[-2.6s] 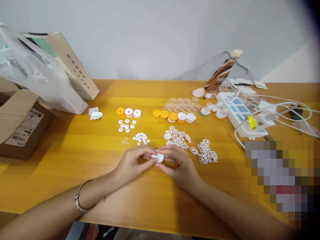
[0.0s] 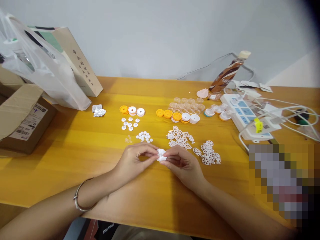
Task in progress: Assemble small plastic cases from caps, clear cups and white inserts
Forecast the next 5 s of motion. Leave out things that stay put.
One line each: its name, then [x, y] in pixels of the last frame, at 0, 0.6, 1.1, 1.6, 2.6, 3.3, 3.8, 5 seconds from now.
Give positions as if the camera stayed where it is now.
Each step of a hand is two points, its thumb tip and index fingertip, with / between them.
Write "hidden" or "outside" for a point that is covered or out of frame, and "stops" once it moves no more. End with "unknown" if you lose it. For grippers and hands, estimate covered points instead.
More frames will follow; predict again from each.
white round plastic base: [162, 155] [160, 156] [161, 153] [161, 153] [165, 153] [166, 150] [168, 155] [167, 161]
orange round cap: [160, 113] [160, 113] [160, 113] [160, 113] [159, 111] [158, 146] [165, 155] [163, 161]
left hand: [157, 156]/[158, 155] [158, 157]/[152, 150] [158, 156]/[156, 149] [159, 158]/[163, 147] [161, 113]/[162, 108] [153, 146]/[159, 139] [157, 159]/[170, 151] [156, 163]/[168, 156]
right hand: [164, 163]/[165, 157] [163, 162]/[163, 157] [166, 159]/[166, 147] [167, 159]/[166, 147] [166, 160]/[165, 147] [167, 157]/[165, 145] [165, 161]/[164, 151] [162, 169]/[163, 156]

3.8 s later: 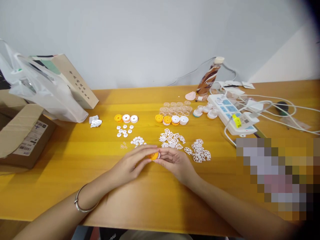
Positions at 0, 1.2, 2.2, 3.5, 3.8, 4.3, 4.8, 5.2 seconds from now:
white round plastic base: [158, 156] [158, 161] [157, 164] [158, 165] [158, 164] [157, 165] [154, 164] [158, 157]
orange round cap: [154, 156] [153, 162] [153, 164] [154, 166] [153, 163] [153, 165] [147, 158] [142, 170]
left hand: [148, 161]/[159, 151] [148, 165]/[158, 156] [147, 167]/[158, 158] [145, 167]/[159, 160] [146, 169]/[156, 157] [147, 170]/[158, 159] [144, 164]/[150, 152] [140, 175]/[146, 170]
right hand: [156, 162]/[155, 153] [153, 169]/[155, 157] [153, 172]/[152, 162] [153, 174]/[150, 162] [153, 173]/[151, 160] [153, 173]/[150, 162] [154, 171]/[151, 158] [156, 165]/[159, 153]

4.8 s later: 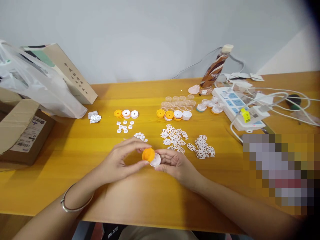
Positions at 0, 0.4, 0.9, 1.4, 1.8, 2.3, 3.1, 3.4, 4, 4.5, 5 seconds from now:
white round plastic base: [156, 161] [160, 154] [157, 156] [159, 160] [158, 161] [155, 163] [156, 159] [158, 153] [155, 161] [157, 162] [157, 160]
orange round cap: [149, 155] [143, 167] [149, 151] [155, 160] [155, 161] [152, 159] [147, 157] [143, 167] [144, 169] [144, 169] hidden
left hand: [145, 161]/[151, 149] [141, 172]/[147, 167] [145, 153]/[153, 144] [148, 165]/[160, 155] [149, 165]/[158, 157] [152, 163]/[155, 155] [146, 163]/[150, 152] [143, 171]/[143, 168] [150, 161]/[155, 159] [149, 163]/[156, 159] [150, 165]/[157, 160]
right hand: [156, 169]/[152, 155] [158, 163]/[161, 150] [157, 166]/[154, 150] [156, 168]/[153, 155] [157, 169]/[158, 155] [156, 166]/[157, 155] [154, 167]/[156, 155] [157, 160]/[159, 148] [155, 166]/[154, 156] [158, 166]/[155, 158] [158, 162]/[157, 155]

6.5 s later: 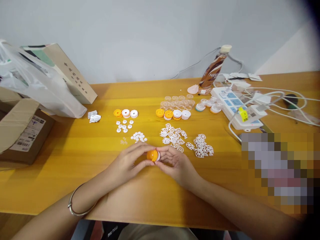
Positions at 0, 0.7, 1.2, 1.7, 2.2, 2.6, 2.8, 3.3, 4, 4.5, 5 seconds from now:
orange round cap: [153, 155] [153, 157] [150, 159] [152, 164] stops
white perforated insert: hidden hidden hidden hidden hidden [195, 133] [193, 130] [186, 129] [192, 128] [183, 134] [168, 147]
white perforated insert: hidden hidden hidden hidden hidden hidden [167, 127] [169, 127] [171, 129] [158, 134] [161, 145]
left hand: [152, 162]/[157, 151] [152, 166]/[155, 153] [152, 166]/[157, 156] [151, 169]/[150, 159] [147, 147]/[147, 148] [164, 128]/[166, 129] [166, 130]/[167, 131] [169, 128]/[168, 128] [172, 130]/[174, 128] [158, 137]/[161, 133] [157, 148]/[163, 141]
right hand: [156, 164]/[155, 153] [159, 165]/[156, 154] [155, 167]/[157, 156] [195, 128]/[196, 130] [198, 135]/[199, 134] [196, 133]/[200, 134] [194, 130]/[198, 131] [189, 129]/[185, 129] [190, 130]/[188, 125] [183, 136]/[180, 131] [172, 151]/[169, 148]

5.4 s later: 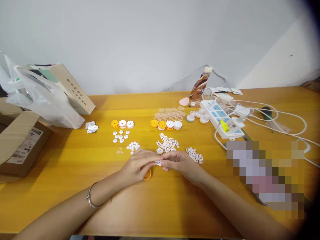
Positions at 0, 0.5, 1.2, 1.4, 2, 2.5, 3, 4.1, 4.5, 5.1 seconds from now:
white perforated insert: [158, 163] [159, 161] [158, 159] [158, 159] [160, 155] [159, 159] [160, 156] [158, 160] [158, 158] [159, 157]
white perforated insert: [157, 162] [158, 160] [157, 158] [157, 157] [159, 154] [159, 159] [159, 156] [158, 160] [157, 158] [158, 157]
white perforated insert: hidden hidden hidden hidden [163, 137] [160, 135] [158, 137] [156, 160] [155, 158] [157, 156]
left hand: [153, 163]/[164, 159] [158, 162]/[159, 158] [156, 159]/[156, 158] [155, 158]/[156, 156] [154, 140]/[156, 138] [158, 133]/[158, 134] [156, 139]/[162, 137] [155, 164]/[160, 158] [156, 162]/[160, 157] [159, 160]/[158, 156]
right hand: [162, 163]/[160, 162] [160, 162]/[160, 163] [159, 163]/[158, 161] [161, 160]/[159, 157] [163, 160]/[165, 157] stops

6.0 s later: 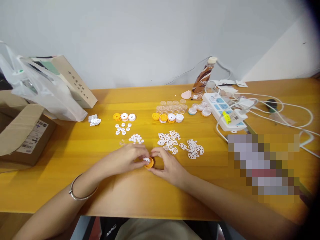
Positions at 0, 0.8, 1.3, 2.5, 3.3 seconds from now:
orange round cap: [149, 163] [151, 161] [157, 151] [162, 148] [162, 152]
white perforated insert: [147, 160] [150, 157] [156, 148] [161, 145] [162, 148]
white perforated insert: [146, 160] [150, 157] [156, 148] [161, 145] [162, 148]
white perforated insert: [146, 159] [149, 157] [156, 147] [161, 144] [162, 147]
clear plastic cup: [159, 109] [159, 109] [159, 106] [160, 141] [161, 143]
left hand: [148, 162]/[149, 162] [151, 160]/[153, 157] [162, 110]/[160, 107] [163, 144]/[163, 141] [159, 143]/[168, 133]
right hand: [150, 168]/[151, 154] [151, 166]/[151, 158] [156, 158]/[158, 147] [160, 153]/[158, 145] [162, 153]/[160, 153]

